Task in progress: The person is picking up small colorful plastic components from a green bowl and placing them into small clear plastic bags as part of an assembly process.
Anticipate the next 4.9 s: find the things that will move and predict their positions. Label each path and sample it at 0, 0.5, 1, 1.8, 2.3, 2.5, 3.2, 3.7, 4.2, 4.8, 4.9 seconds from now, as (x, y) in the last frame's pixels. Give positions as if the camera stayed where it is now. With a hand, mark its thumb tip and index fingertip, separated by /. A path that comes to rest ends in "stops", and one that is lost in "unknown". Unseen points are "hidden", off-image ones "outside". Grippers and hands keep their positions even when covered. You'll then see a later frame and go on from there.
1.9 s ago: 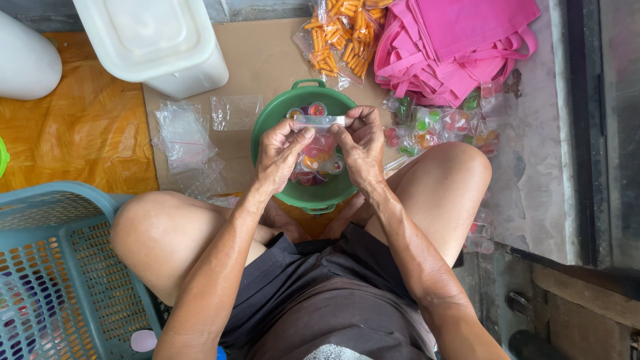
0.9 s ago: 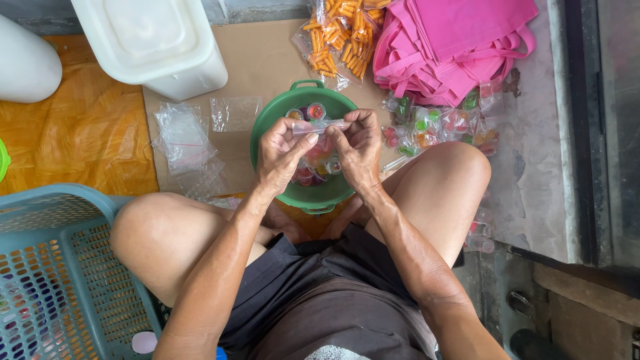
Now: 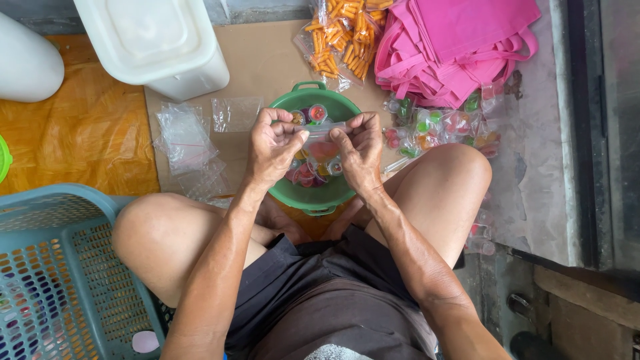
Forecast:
clear zip bag of red and orange jelly cups: (320, 146) (324, 142) (338, 148) (402, 119) (393, 121) stops
small clear zip bag: hidden hidden hidden hidden hidden hidden (180, 132) (180, 120) (291, 154) (331, 153) (334, 155)
left hand: (303, 134)/(289, 118) (300, 130)/(285, 122) (319, 131)/(306, 128) (257, 90)/(245, 91) (152, 87)/(153, 75) (187, 126)/(184, 114) (178, 143)/(178, 146) (128, 80)/(140, 84) (274, 130)/(264, 131) (316, 171)/(315, 161) (323, 178)/(323, 167)
right hand: (337, 130)/(351, 124) (341, 129)/(354, 124) (358, 136)/(368, 132) (427, 117)/(428, 117) (424, 94)/(429, 92) (426, 96)/(431, 95) (409, 138)/(412, 137) (349, 131)/(354, 116) (310, 139)/(316, 121) (333, 119)/(341, 100) (334, 117)/(342, 102)

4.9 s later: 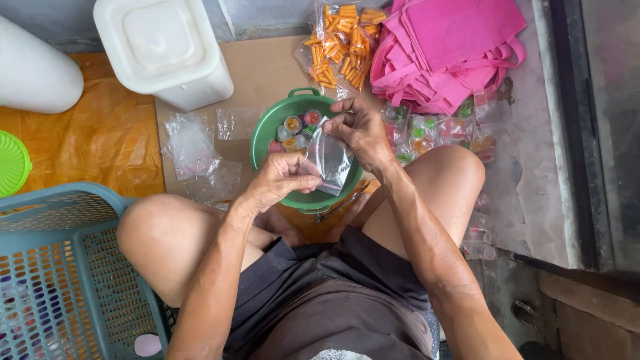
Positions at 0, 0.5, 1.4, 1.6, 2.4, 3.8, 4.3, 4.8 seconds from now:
small clear zip bag: (328, 158) (304, 134) (282, 132) (283, 131) (245, 128) (260, 126) (248, 128) (242, 129)
red mini jelly cup: hidden hidden hidden hidden (279, 161) (268, 119) (258, 120) (252, 121)
left hand: (317, 181)/(318, 170) (296, 137)/(296, 145) (276, 131)/(282, 144) (290, 132)/(290, 145) (260, 122)/(256, 124) (287, 130)/(273, 111) (272, 122)/(263, 112) (263, 120)/(264, 110)
right hand: (326, 122)/(334, 108) (314, 129)/(322, 114) (286, 151)/(297, 114) (295, 142)/(296, 116) (281, 173)/(281, 166) (304, 127)/(298, 121) (295, 181)/(294, 181) (295, 176)/(299, 173)

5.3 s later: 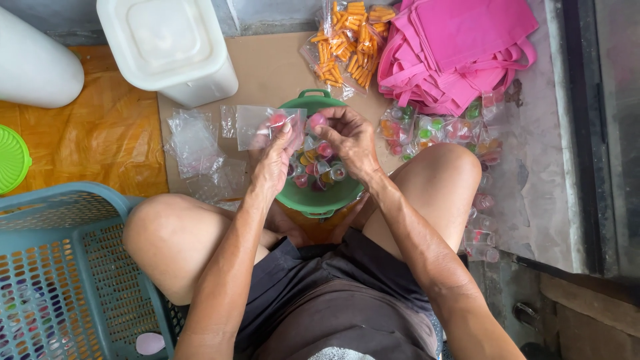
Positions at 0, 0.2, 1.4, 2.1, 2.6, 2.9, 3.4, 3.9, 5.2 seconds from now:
small clear zip bag: (270, 128) (276, 129) (266, 123) (264, 127) (276, 128) (280, 129) (258, 124) (263, 125) (284, 127)
red mini jelly cup: (277, 121) (282, 121) (265, 114) (263, 118) (273, 120) (276, 121) (253, 118) (255, 119) (275, 123)
pink mini jelly cup: (317, 122) (308, 127) (249, 133) (248, 136) (256, 134) (263, 137) (245, 135) (247, 136) (268, 144)
purple mini jelly cup: hidden hidden hidden hidden (308, 128) (294, 127) (272, 117) (274, 118) (295, 121)
left hand: (290, 125)/(282, 112) (295, 127)/(285, 115) (279, 124)/(267, 114) (269, 119)/(264, 112) (287, 127)/(274, 114) (301, 133)/(281, 116) (286, 123)/(264, 115) (287, 123)/(266, 116) (298, 129)/(289, 120)
right hand: (312, 133)/(318, 117) (305, 139)/(313, 124) (298, 166)/(297, 158) (293, 163)/(300, 149) (309, 135)/(317, 122) (309, 135)/(308, 134) (307, 170)/(310, 170) (319, 183)/(316, 183) (305, 137)/(303, 128)

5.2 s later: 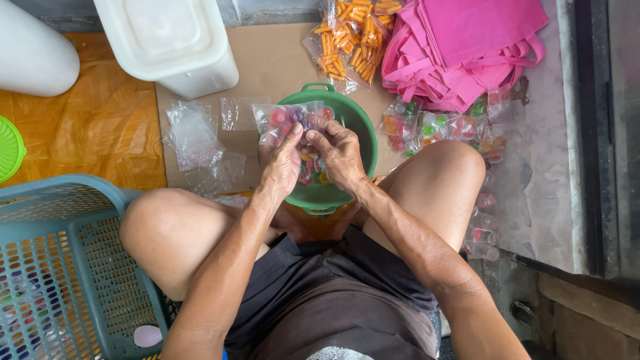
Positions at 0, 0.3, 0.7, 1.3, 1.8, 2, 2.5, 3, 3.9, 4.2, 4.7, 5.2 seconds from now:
small clear zip bag: (286, 122) (281, 122) (285, 120) (290, 122) (318, 132) (316, 136) (314, 135) (316, 135) (319, 140) (316, 139) (315, 140) (328, 144)
red mini jelly cup: (277, 117) (268, 118) (275, 118) (273, 116) (305, 150) (304, 153) (303, 151) (305, 152) (309, 156) (306, 154) hidden hidden
pink mini jelly cup: (269, 139) (266, 139) (270, 138) (281, 132) (319, 152) (319, 151) (319, 150) (320, 151) hidden hidden hidden hidden
purple mini jelly cup: (297, 116) (288, 113) (294, 114) (290, 114) (314, 134) (311, 140) (318, 135) (319, 137) (315, 145) (312, 144) (313, 146) (335, 147)
left hand: (300, 124)/(291, 115) (303, 124)/(294, 117) (307, 125)/(290, 117) (309, 130)/(290, 115) (309, 127)/(307, 110) (304, 121)/(308, 124) (302, 119)/(304, 127) (304, 120)/(307, 127) (313, 126)/(314, 135) (306, 126)/(308, 130) (310, 131)/(294, 113) (312, 131)/(300, 118)
right hand: (308, 133)/(306, 122) (308, 131)/(305, 121) (313, 129)/(313, 126) (316, 128)/(305, 126) (332, 115)/(335, 111) (323, 122)/(333, 107) (334, 115)/(344, 105) (329, 118)/(343, 103) (323, 124)/(340, 107) (327, 123)/(342, 108) (323, 127)/(337, 117) (344, 129)/(359, 120)

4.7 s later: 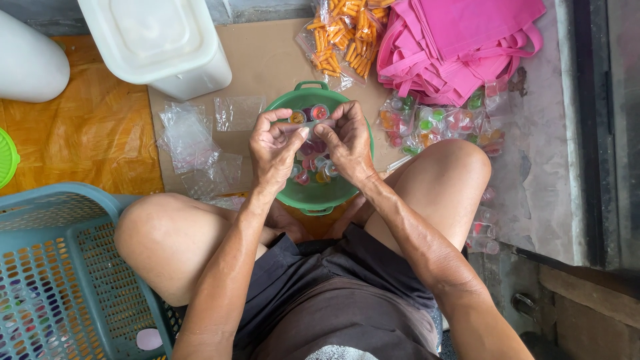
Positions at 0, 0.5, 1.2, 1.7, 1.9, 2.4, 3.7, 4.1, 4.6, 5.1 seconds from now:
small clear zip bag: (311, 140) (325, 144) (408, 118) (393, 103) stops
small clear zip bag: hidden hidden hidden hidden hidden (186, 132) (296, 118) (276, 107) (288, 114) (298, 114)
purple mini jelly cup: (309, 147) (331, 147) (405, 113) hidden hidden hidden hidden hidden hidden hidden
left hand: (305, 132)/(288, 114) (307, 132)/(295, 118) (267, 90)/(257, 84) (102, 71)/(104, 66) (185, 118)/(186, 112) (190, 147)/(193, 149) (310, 141)/(281, 106) (289, 115)/(285, 114) (311, 125)/(301, 114) (322, 137)/(308, 116)
right hand: (318, 128)/(332, 117) (339, 129)/(355, 119) (432, 107)/(441, 107) (435, 100)/(435, 99) (428, 85)/(434, 86) (407, 143)/(410, 144) (316, 127)/(327, 114) (313, 122)/(318, 101) (304, 131)/(306, 113) (325, 104)/(328, 101)

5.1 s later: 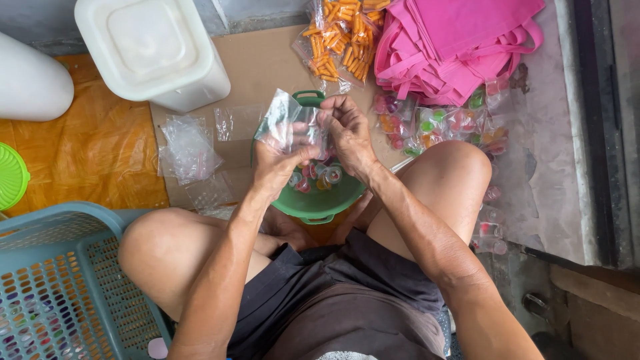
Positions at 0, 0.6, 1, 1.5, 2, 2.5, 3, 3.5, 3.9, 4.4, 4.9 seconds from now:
small clear zip bag: (292, 125) (252, 117) (253, 114) (274, 118) (264, 118) (261, 117) (272, 117) (263, 112) (239, 107) (241, 112) (241, 112)
orange mini jelly cup: (295, 126) (295, 126) (292, 138) (302, 121) (294, 119) (304, 119) (294, 120) (281, 112) (258, 104) (263, 108) (262, 108)
left hand: (316, 147)/(302, 126) (259, 110)/(258, 111) (260, 110)/(261, 111) (287, 120)/(283, 119) (273, 118)/(280, 119) (268, 115)/(276, 119) (293, 124)/(288, 112) (286, 117)/(274, 105) (262, 109)/(254, 100) stops
right hand: (319, 114)/(321, 111) (292, 151)/(293, 148) (301, 134)/(298, 134) (313, 120)/(313, 120) (295, 128)/(301, 120) (299, 130)/(304, 115) (295, 131)/(297, 116) (298, 118)/(297, 114) (292, 138)/(288, 133) (293, 146)/(291, 135) (302, 144)/(301, 145)

